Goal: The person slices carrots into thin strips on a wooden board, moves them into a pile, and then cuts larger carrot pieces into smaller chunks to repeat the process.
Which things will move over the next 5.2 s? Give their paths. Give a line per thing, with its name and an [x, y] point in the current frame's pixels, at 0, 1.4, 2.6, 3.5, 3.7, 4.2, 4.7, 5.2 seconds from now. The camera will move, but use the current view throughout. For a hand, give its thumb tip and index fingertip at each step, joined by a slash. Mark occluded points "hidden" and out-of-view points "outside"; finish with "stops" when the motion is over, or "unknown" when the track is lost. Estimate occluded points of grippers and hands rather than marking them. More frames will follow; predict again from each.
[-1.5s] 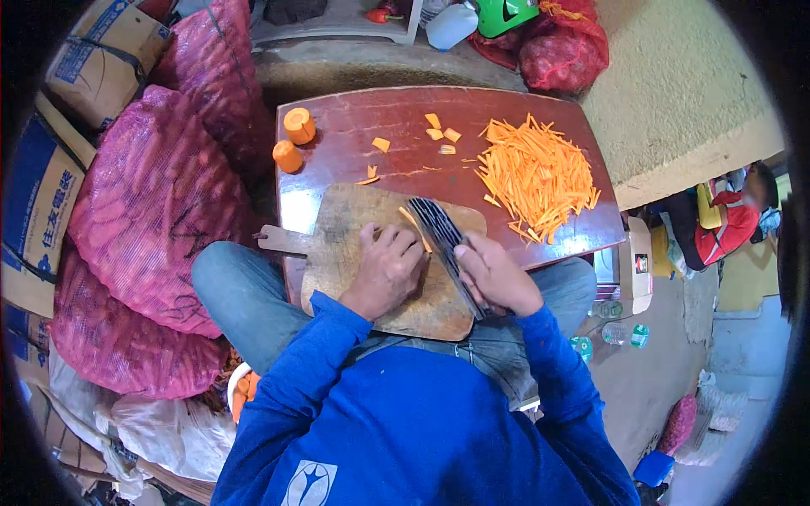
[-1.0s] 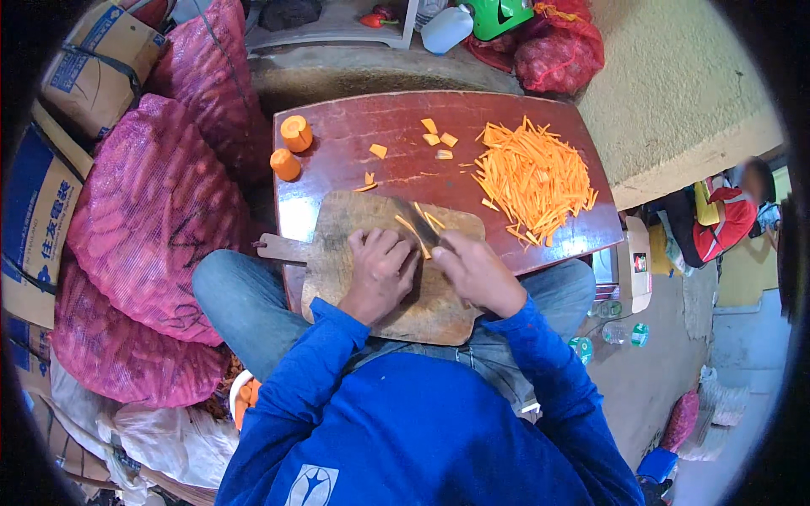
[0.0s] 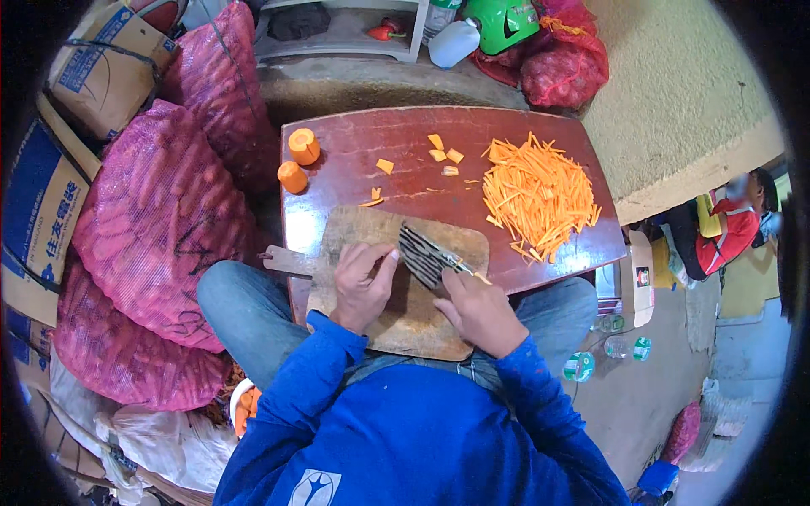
cleaver with striped blade: [433, 259] [429, 270] [430, 270] [429, 266] [430, 268] [434, 264] [423, 275] [412, 292]
square carrot slice: [385, 166] [373, 169] [435, 171] [445, 163] [420, 171] [374, 259] [388, 265] [385, 264]
small flat carrot slice: [454, 156] [454, 156] [454, 156] [453, 165] [429, 171] [377, 261] [391, 266] hidden
left hand: [394, 254]/[391, 250] [369, 174]/[363, 160] [432, 176]/[428, 168] [438, 170]/[439, 162] [414, 181]/[413, 172] [366, 274]/[365, 255] [382, 286]/[382, 273] [382, 298]/[388, 272]
right hand: [440, 304]/[446, 279] [427, 312]/[434, 288] [426, 314]/[432, 291] [427, 313]/[434, 291] [428, 313]/[432, 289] [441, 316]/[440, 283] [447, 316]/[445, 282] [434, 333]/[432, 297]

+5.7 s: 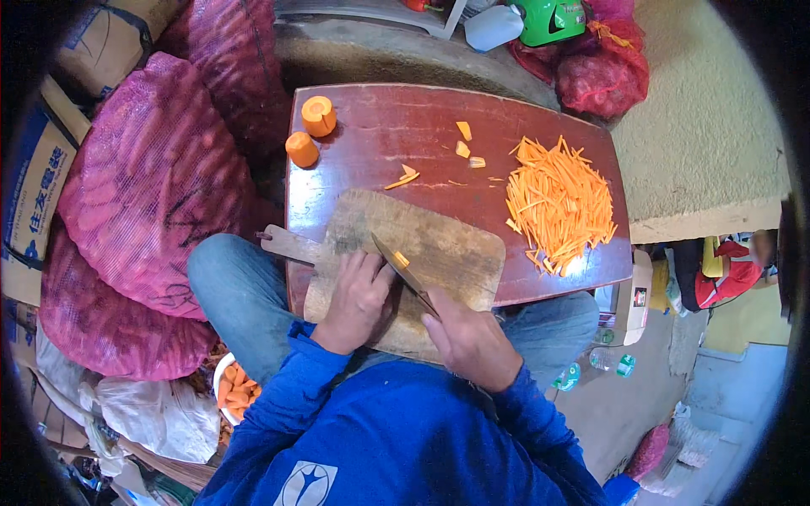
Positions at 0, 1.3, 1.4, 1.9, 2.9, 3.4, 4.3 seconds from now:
cleaver with striped blade: [409, 278] [398, 289] [401, 290] [401, 297] [491, 156] [495, 182] [434, 297]
tapered carrot slice: [464, 129] [464, 129] [464, 129] [464, 129] [461, 129] [459, 128] [391, 254]
small carrot slice: [462, 149] [462, 149] [462, 149] [462, 149] [464, 134] [457, 141] [391, 255]
left hand: [387, 287]/[395, 266] [376, 291]/[381, 269] [378, 291]/[379, 275] [353, 257]/[351, 256] [374, 267]/[368, 266] [375, 265]/[370, 265] [381, 285]/[393, 264]
right hand: [429, 328]/[432, 297] [422, 337]/[427, 305] [422, 337]/[426, 305] [431, 335]/[428, 312] [495, 168]/[497, 169] [509, 196]/[506, 188] [453, 338]/[452, 319]

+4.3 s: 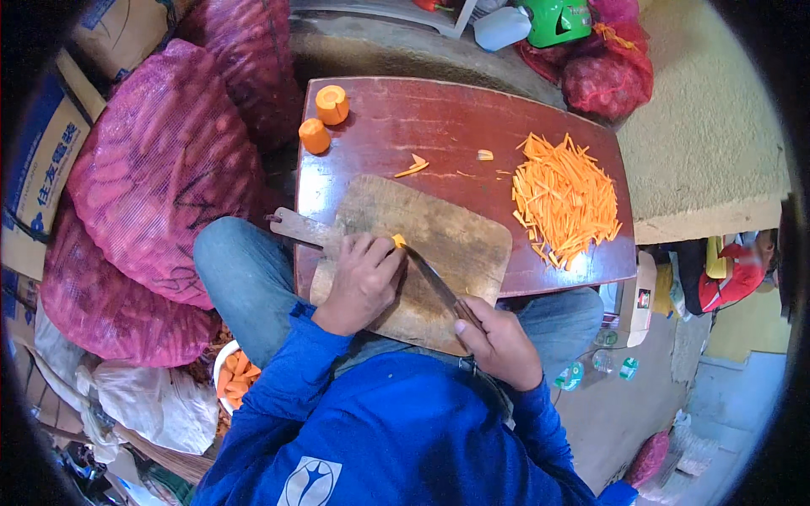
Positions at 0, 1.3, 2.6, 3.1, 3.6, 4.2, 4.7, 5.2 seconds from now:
cleaver with striped blade: [440, 283] [427, 282] [420, 275] [416, 272] [452, 258] [513, 186] [465, 258] [462, 266]
pale carrot offcut: [485, 154] [485, 154] [485, 154] [485, 154] [485, 154] [485, 154] [423, 234] [407, 242]
left hand: [388, 272]/[401, 251] [383, 277]/[396, 253] [386, 272]/[395, 250] [385, 268]/[391, 251] [384, 255]/[382, 253] [389, 256]/[387, 254] [398, 256]/[396, 250] [398, 259]/[398, 251]
right hand: [459, 324]/[458, 306] [439, 328]/[443, 296] [432, 314]/[436, 288] [430, 308]/[431, 287] [468, 295]/[470, 277] [519, 200]/[521, 203] [493, 287]/[490, 275] [476, 300]/[474, 280]

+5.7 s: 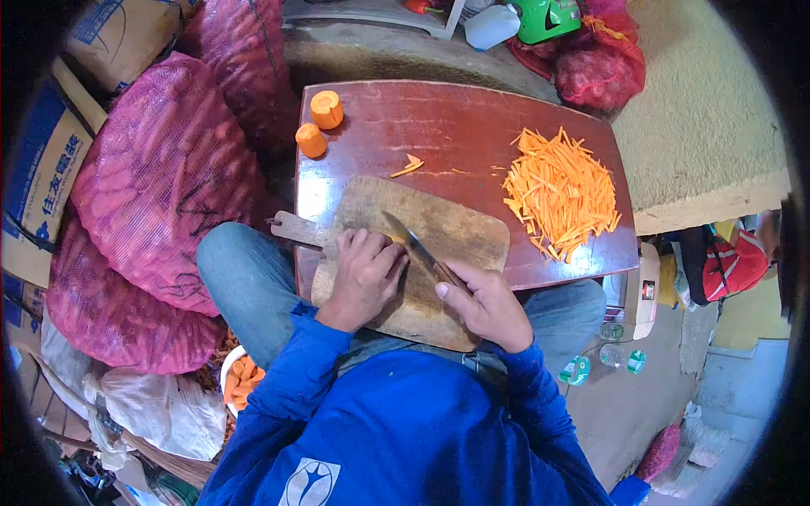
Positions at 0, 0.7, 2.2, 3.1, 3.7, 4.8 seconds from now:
cleaver with striped blade: [423, 253] [411, 264] [494, 224] [470, 201] [466, 186] [476, 208]
long carrot sliver: [406, 171] [406, 171] [406, 171] [406, 171] [415, 169] [425, 190]
tiny carrot wedge: [414, 159] [414, 159] [414, 159] [414, 159] [447, 153] [464, 153]
left hand: [401, 261]/[400, 250] [387, 268]/[389, 247] [383, 256]/[380, 255] [383, 254]/[381, 253] [388, 254]/[384, 252] [389, 253]/[386, 248]
right hand: [439, 290]/[435, 270] [430, 304]/[430, 275] [494, 260]/[496, 245] [481, 232]/[482, 221] [480, 207]/[479, 200] [509, 240]/[508, 228]

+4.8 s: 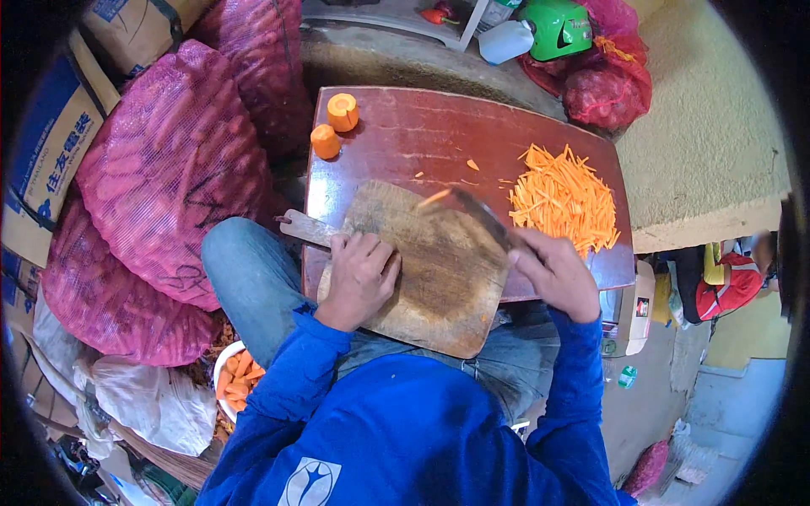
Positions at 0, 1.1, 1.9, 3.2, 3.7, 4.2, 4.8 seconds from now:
cleaver with striped blade: [483, 219] [460, 291] [478, 292] [435, 264] [428, 266] stops
long carrot sliver: [434, 199] hidden [501, 210] stops
tiny carrot wedge: [472, 164] [472, 164] hidden hidden [400, 242] stops
left hand: [395, 258]/[392, 253] [493, 206]/[496, 195] [456, 167]/[455, 164] [404, 268]/[407, 262] [399, 266]/[406, 252] stops
right hand: [514, 251]/[512, 240] [481, 326]/[476, 313] [495, 312]/[493, 322] [450, 299]/[445, 285] [442, 303]/[439, 283] stops

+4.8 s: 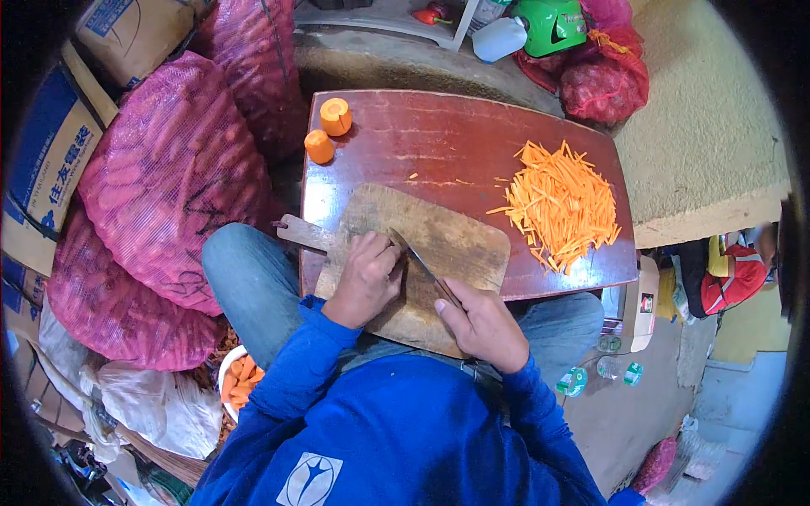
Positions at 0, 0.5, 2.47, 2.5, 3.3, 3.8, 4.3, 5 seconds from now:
cleaver with striped blade: [425, 268] [424, 271] [424, 285] [425, 285] [434, 304] [403, 297] [534, 232] [453, 254]
left hand: [396, 266]/[401, 253] [399, 267]/[400, 254] [392, 243]/[391, 232] [393, 243]/[391, 231] [417, 267]/[413, 243] [378, 226]/[376, 226] [390, 236]/[388, 236] [404, 254]/[400, 250]
right hand: [440, 306]/[440, 287] [441, 308]/[441, 291] [447, 332]/[448, 299] [445, 334]/[447, 300] [448, 343]/[438, 312] [429, 348]/[430, 314] [533, 263]/[539, 248] [451, 303]/[459, 275]

